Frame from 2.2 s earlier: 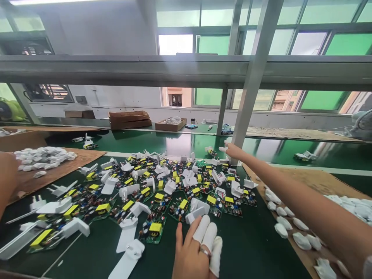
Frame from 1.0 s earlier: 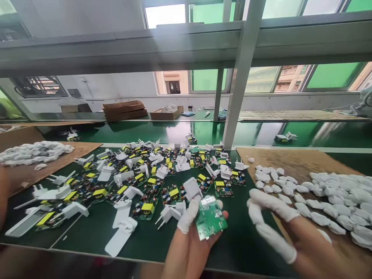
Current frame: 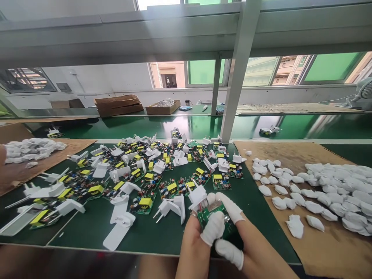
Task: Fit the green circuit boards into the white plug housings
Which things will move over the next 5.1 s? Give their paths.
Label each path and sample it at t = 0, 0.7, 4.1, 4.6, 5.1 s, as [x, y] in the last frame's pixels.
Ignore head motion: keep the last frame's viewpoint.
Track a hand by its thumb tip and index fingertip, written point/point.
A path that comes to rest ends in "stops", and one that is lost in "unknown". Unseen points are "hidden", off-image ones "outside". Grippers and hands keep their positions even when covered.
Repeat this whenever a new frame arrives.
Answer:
green circuit board with white plug: [214, 219] [217, 224] hidden [211, 204] [217, 216]
left hand: [216, 211]/[208, 193] [207, 214]/[210, 201] unknown
right hand: [219, 236]/[217, 195] [212, 219]/[206, 222] unknown

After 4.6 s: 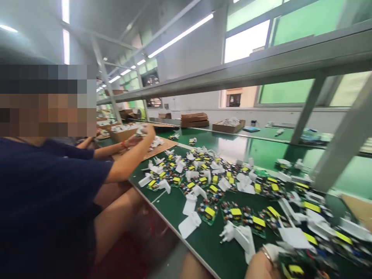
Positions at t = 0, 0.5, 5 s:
green circuit board with white plug: [299, 262] outside [272, 154]
left hand: [255, 217]/[257, 215] outside/[304, 261] unknown

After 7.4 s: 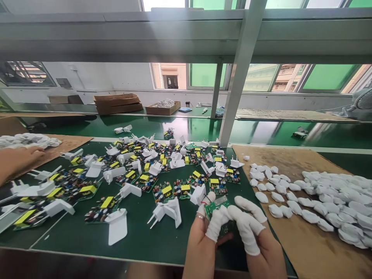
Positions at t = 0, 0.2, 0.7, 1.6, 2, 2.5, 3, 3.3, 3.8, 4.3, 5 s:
green circuit board with white plug: [218, 212] [220, 215] [228, 222] [231, 229] [229, 234] [232, 232] [229, 228] [231, 228] [230, 233] [232, 228] [218, 215]
white putty lump: [228, 212] [228, 218] [228, 227] [233, 230] [233, 234] [238, 232] [236, 227] [237, 228] [235, 227] hidden hidden
white putty lump: hidden hidden hidden hidden hidden hidden hidden hidden [281, 211] [281, 211] [278, 201]
left hand: [220, 209]/[211, 195] [218, 208]/[212, 197] [241, 222]/[229, 202] [218, 214]/[219, 206] [224, 216]/[226, 207] [233, 221]/[234, 218] [241, 227]/[229, 208] [254, 242]/[237, 208] [230, 222]/[229, 205] [230, 218]/[215, 207] [236, 218]/[218, 205]
right hand: [239, 221]/[230, 213] [243, 238]/[229, 221] [251, 216]/[232, 205] [234, 227]/[223, 208] [239, 231]/[227, 243] [239, 220]/[226, 242] [244, 216]/[224, 220] [241, 213]/[223, 221] [236, 233]/[221, 213] [237, 233]/[223, 205] [287, 205]/[278, 197]

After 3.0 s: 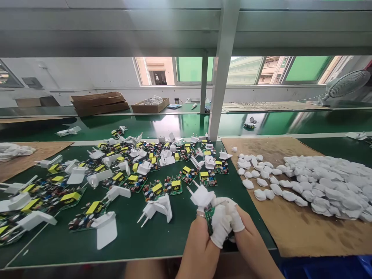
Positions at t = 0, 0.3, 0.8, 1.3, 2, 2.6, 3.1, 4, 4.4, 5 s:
green circuit board with white plug: [216, 216] [218, 217] [217, 223] [221, 216] [206, 206] [214, 217] [222, 216] [218, 219] [212, 221] [203, 233]
white putty lump: hidden hidden [261, 195] [261, 195] [261, 187] [216, 211] [212, 204] hidden hidden hidden
left hand: [226, 214]/[217, 198] [237, 226]/[224, 198] [216, 211]/[216, 196] [215, 207]/[204, 199] [221, 206]/[206, 197] [217, 216]/[211, 195] [206, 198]/[211, 193] [210, 199]/[207, 191] [194, 196]/[200, 192] [195, 227]/[192, 210]
right hand: [228, 204]/[211, 210] [226, 201]/[211, 211] [220, 220]/[209, 204] [221, 220]/[210, 196] [269, 189]/[262, 183] [225, 210]/[218, 206] [219, 218]/[228, 189] [221, 226]/[224, 198] [216, 231]/[220, 199] [214, 251]/[211, 199]

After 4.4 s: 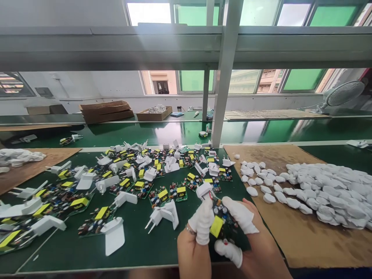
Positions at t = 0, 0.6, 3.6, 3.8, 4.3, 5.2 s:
green circuit board with white plug: [221, 222] [214, 231] [177, 133] stops
green circuit board with white plug: [96, 221] [96, 221] [199, 220] [217, 208] [220, 212] [222, 218]
white putty lump: hidden [250, 192] [253, 182] [240, 199] [221, 216] [221, 220]
left hand: [201, 201]/[206, 198] [203, 230]/[199, 214] [187, 203]/[211, 209] [206, 198]/[219, 198] [225, 208]/[221, 202] [226, 218]/[221, 205]
right hand: [224, 234]/[226, 202] [223, 252]/[218, 203] [264, 195]/[257, 193] [247, 212]/[242, 195] [225, 228]/[224, 195] [219, 214]/[210, 201]

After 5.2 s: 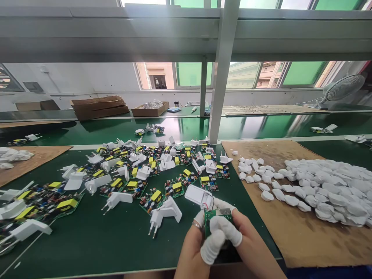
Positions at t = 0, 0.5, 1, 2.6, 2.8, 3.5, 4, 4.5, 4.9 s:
green circuit board with white plug: [218, 223] [213, 220] [211, 222] [207, 215] [209, 216] [213, 220] [224, 232] [229, 232] [219, 232]
left hand: [222, 222]/[218, 206] [215, 215]/[210, 203] [216, 216]/[210, 202] [225, 222]/[212, 200] [226, 223]/[214, 202] [226, 222]/[210, 195] [213, 211]/[209, 207] unknown
right hand: [215, 217]/[206, 203] [212, 221]/[204, 198] [213, 213]/[201, 211] unknown

